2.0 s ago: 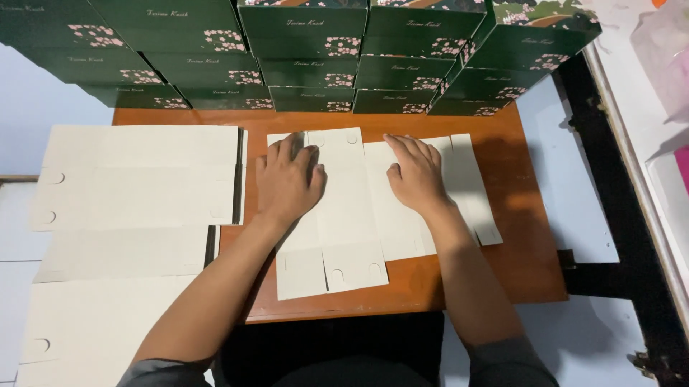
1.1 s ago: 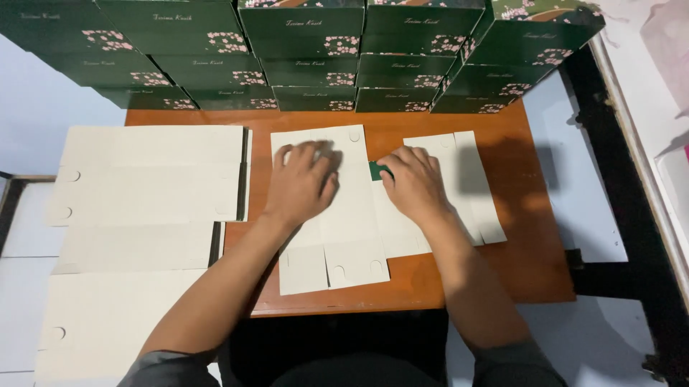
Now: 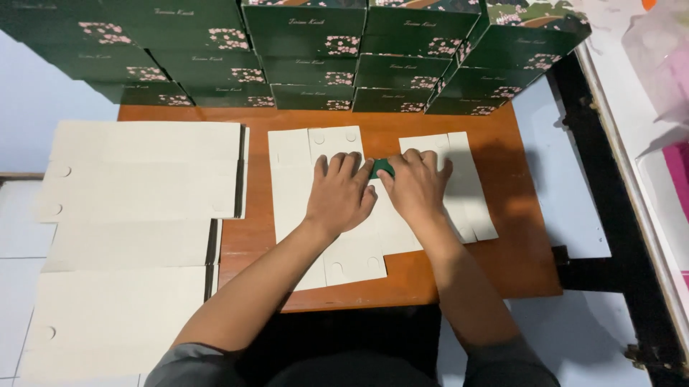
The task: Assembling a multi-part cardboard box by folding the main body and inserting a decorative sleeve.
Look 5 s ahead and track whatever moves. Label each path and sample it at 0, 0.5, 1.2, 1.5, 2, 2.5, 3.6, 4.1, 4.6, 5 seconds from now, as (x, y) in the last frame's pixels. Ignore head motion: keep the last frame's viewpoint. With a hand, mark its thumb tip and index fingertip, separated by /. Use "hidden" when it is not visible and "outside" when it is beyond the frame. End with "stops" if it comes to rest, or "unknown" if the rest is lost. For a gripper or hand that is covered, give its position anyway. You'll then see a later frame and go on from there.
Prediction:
green and white cardboard box blank: (375, 202) (375, 203) (354, 206) stops
left hand: (370, 188)/(370, 164) (368, 191)/(369, 165) (348, 201)/(354, 164) (347, 201)/(354, 164) (347, 200)/(353, 164) (348, 198)/(355, 162) (405, 201)/(404, 173) (401, 202)/(400, 173) stops
right hand: (387, 174)/(391, 165) (388, 170)/(391, 165) (412, 165)/(405, 147) (421, 159)/(408, 147) (431, 173)/(418, 167) (416, 212)/(409, 190) (404, 194)/(411, 171) (440, 159)/(445, 174) (465, 183)/(459, 173) (458, 193)/(451, 177)

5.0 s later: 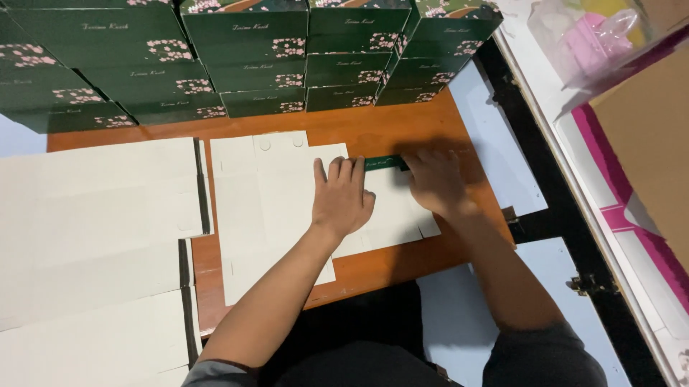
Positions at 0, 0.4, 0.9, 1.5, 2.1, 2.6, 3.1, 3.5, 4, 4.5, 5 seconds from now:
green and white cardboard box blank: (325, 204) (324, 203) (325, 203) (349, 191) (333, 191) (345, 191) (350, 191) (355, 192) (357, 192) (356, 194) (363, 193)
left hand: (365, 193)/(360, 162) (370, 195)/(374, 176) (371, 196)/(369, 168) (249, 168)/(235, 149) (235, 164)/(243, 143) (299, 193)/(296, 166) (283, 171)/(280, 160) (292, 182)/(270, 151) (298, 223)/(279, 162) (296, 174)/(257, 150) (296, 235)/(293, 205)
right hand: (415, 174)/(406, 161) (412, 176)/(402, 157) (410, 175)/(405, 160) (425, 148)/(435, 131) (302, 178)/(298, 150) (344, 148)/(342, 123) (300, 213)/(302, 156) (301, 214)/(303, 156) (302, 214)/(304, 156) (304, 214)/(307, 157) (327, 176)/(322, 140)

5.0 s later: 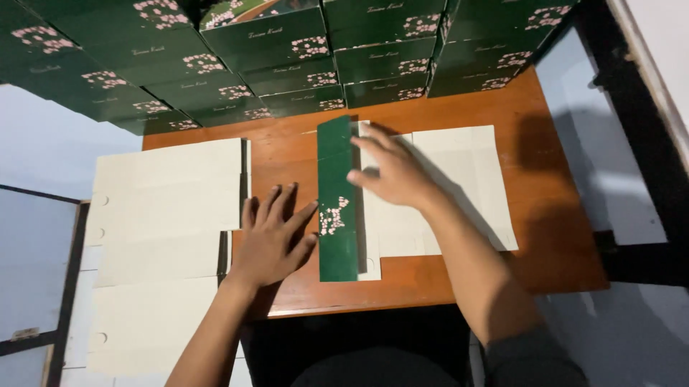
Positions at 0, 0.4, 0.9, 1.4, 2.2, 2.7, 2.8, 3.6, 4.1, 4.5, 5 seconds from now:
green and white cardboard box blank: (393, 197) (386, 194) (333, 212) (348, 204) (381, 208) stops
left hand: (316, 235)/(319, 204) (351, 226)/(320, 182) (223, 258)/(239, 218) (291, 223)/(297, 183) (363, 236)/(363, 201) (356, 139)/(338, 126) (354, 139)/(336, 127) (366, 311)/(344, 250) (364, 267)/(345, 216) (326, 195)/(326, 163) (349, 269)/(335, 233)
right hand: (352, 177)/(350, 138) (370, 205)/(384, 149) (343, 234)/(346, 178) (373, 194)/(362, 181) (347, 179)/(351, 146) (351, 178)/(359, 153) (351, 177)/(358, 153) (353, 173)/(352, 142) stops

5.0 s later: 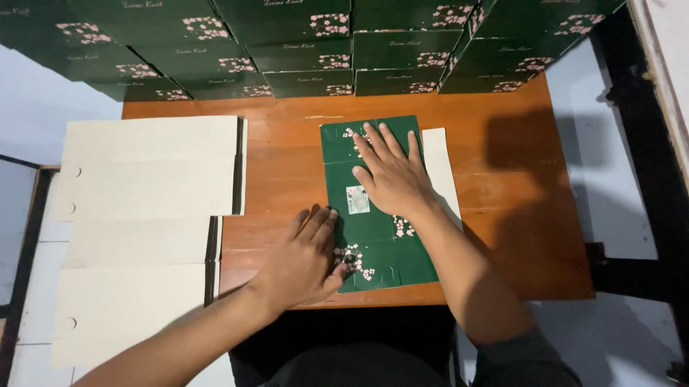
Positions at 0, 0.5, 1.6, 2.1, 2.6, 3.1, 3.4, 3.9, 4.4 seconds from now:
green and white cardboard box blank: (384, 202) (403, 207) (354, 223) (377, 207) (349, 200) (350, 197) (352, 197) (349, 197) (346, 198)
left hand: (347, 268)/(334, 228) (363, 239)/(354, 219) (344, 212)/(351, 182) (392, 223)/(400, 188) (346, 152)/(348, 126) (371, 177)/(373, 150) (371, 179)/(373, 151) (371, 177)/(374, 147) (367, 172)/(374, 144)
right hand: (355, 168)/(355, 137) (377, 172)/(382, 146) (484, 181)/(519, 167) (529, 163)/(505, 152) (372, 213)/(382, 175) (368, 151)/(377, 116) (365, 154)/(377, 119) (395, 201)/(415, 162) (412, 248)/(420, 209)

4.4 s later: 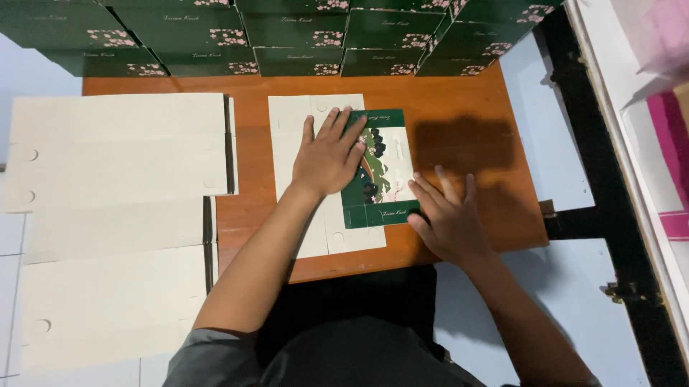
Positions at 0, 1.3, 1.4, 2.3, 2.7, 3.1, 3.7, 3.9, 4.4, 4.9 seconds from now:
green and white cardboard box blank: (347, 172) (375, 169) (375, 169) (373, 169) (375, 167) (372, 171) (362, 172) (351, 156) (347, 143) (338, 145)
left hand: (363, 147)/(365, 122) (333, 127)/(328, 100) (334, 128)/(329, 100) (359, 142)/(360, 112) (372, 157)/(369, 130) (370, 159)/(368, 131) (339, 270)/(358, 216) (355, 247)/(358, 209) (335, 234)/(336, 189) (294, 257)/(277, 216)
right hand: (407, 216)/(411, 181) (446, 158)/(469, 130) (450, 153)/(478, 125) (424, 143)/(445, 115) (423, 142)/(445, 116) (433, 142)/(454, 122) (432, 69)/(413, 74) (378, 21)/(365, 31) (428, 158)/(430, 158) (420, 206)/(426, 189)

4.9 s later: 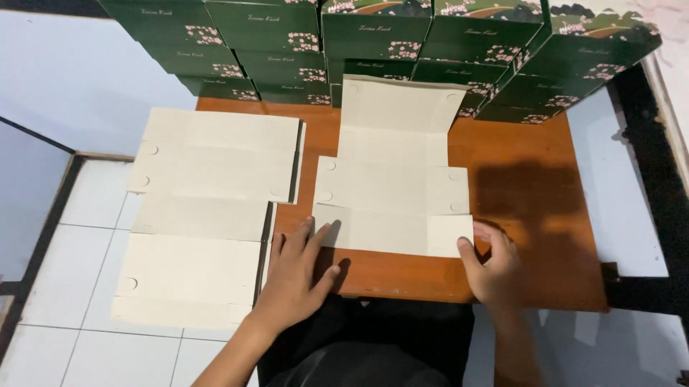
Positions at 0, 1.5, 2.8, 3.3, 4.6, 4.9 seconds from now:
green and white cardboard box blank: (392, 172) (396, 151) (390, 151) (389, 151) (394, 154) (402, 190)
left hand: (336, 265)/(327, 226) (440, 166)/(443, 144) (445, 186)/(443, 180) (453, 189)/(440, 178) (455, 152)/(452, 127) (483, 173)/(478, 146)
right hand: (464, 241)/(473, 226) (443, 183)/(447, 183) (457, 195)/(473, 177) (447, 191)/(460, 183) (468, 208)/(480, 187) (503, 205)/(509, 192)

